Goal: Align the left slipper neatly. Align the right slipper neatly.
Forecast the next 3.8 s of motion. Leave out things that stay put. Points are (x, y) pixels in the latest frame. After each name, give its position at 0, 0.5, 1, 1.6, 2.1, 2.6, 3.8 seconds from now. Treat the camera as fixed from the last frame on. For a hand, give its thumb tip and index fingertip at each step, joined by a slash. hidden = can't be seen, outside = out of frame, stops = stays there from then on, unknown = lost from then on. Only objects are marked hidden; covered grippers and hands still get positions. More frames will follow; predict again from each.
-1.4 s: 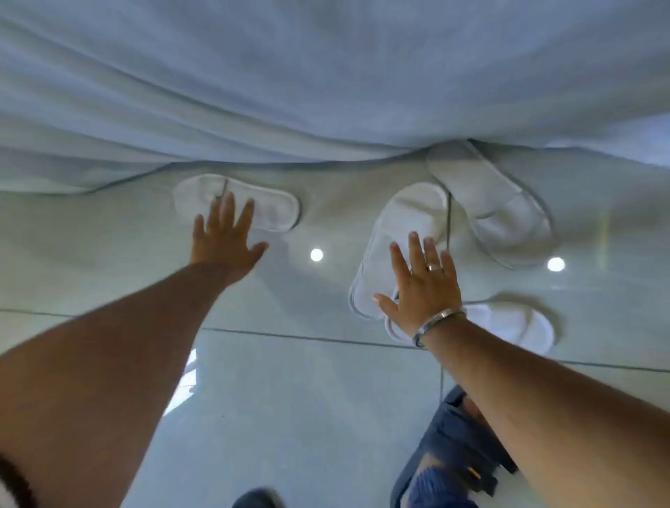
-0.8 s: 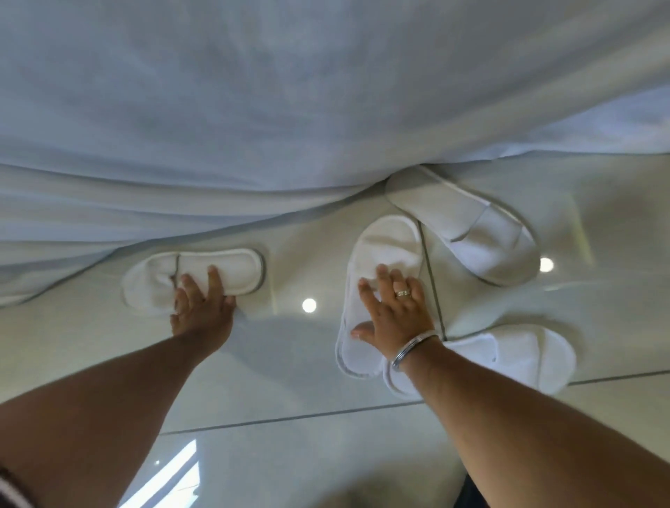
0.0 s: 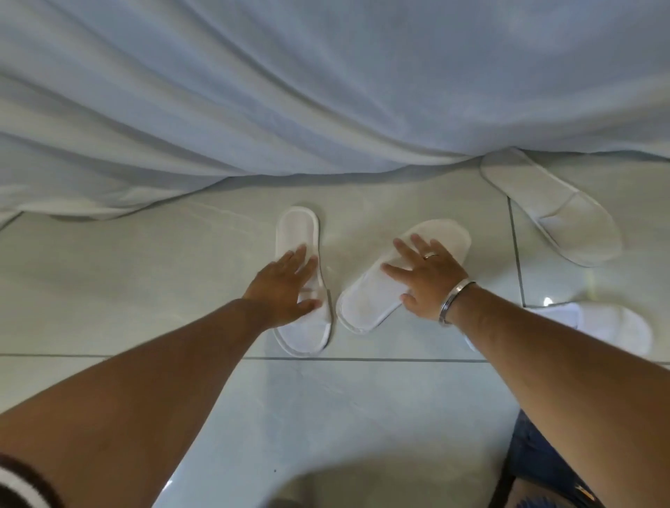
white hotel slipper: (301, 281) (298, 292) (295, 284) (280, 295) (275, 297) (284, 298) hidden
white hotel slipper: (402, 275) (380, 263) (347, 281) (330, 290) (327, 291) (337, 292) hidden
white hotel slipper: (565, 325) (565, 325) (565, 325) (565, 325) (565, 325) (565, 325) outside
white hotel slipper: (552, 207) (552, 207) (552, 207) (552, 207) (552, 207) (552, 207) outside
left hand: (320, 301)/(314, 253) (314, 343)/(304, 265) (302, 334)/(300, 267) (286, 355)/(282, 280) (287, 355)/(267, 280) (518, 347)/(536, 308) outside
right hand: (402, 295)/(384, 261) (387, 264)/(391, 233) (363, 344)/(360, 276) (330, 358)/(337, 283) (342, 343)/(342, 280) (606, 275)/(602, 220) outside

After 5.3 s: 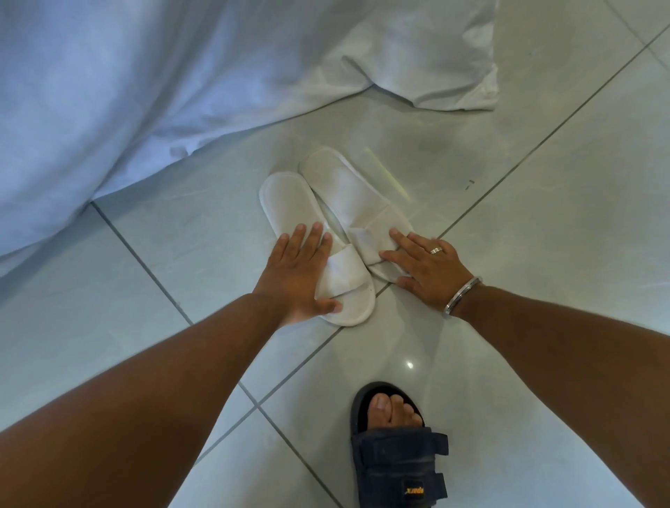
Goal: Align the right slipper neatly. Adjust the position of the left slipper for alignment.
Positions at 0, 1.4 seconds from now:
white hotel slipper: (317, 249) (216, 320)
left hand: (340, 303)/(327, 229) outside
right hand: (398, 279)/(386, 250) outside

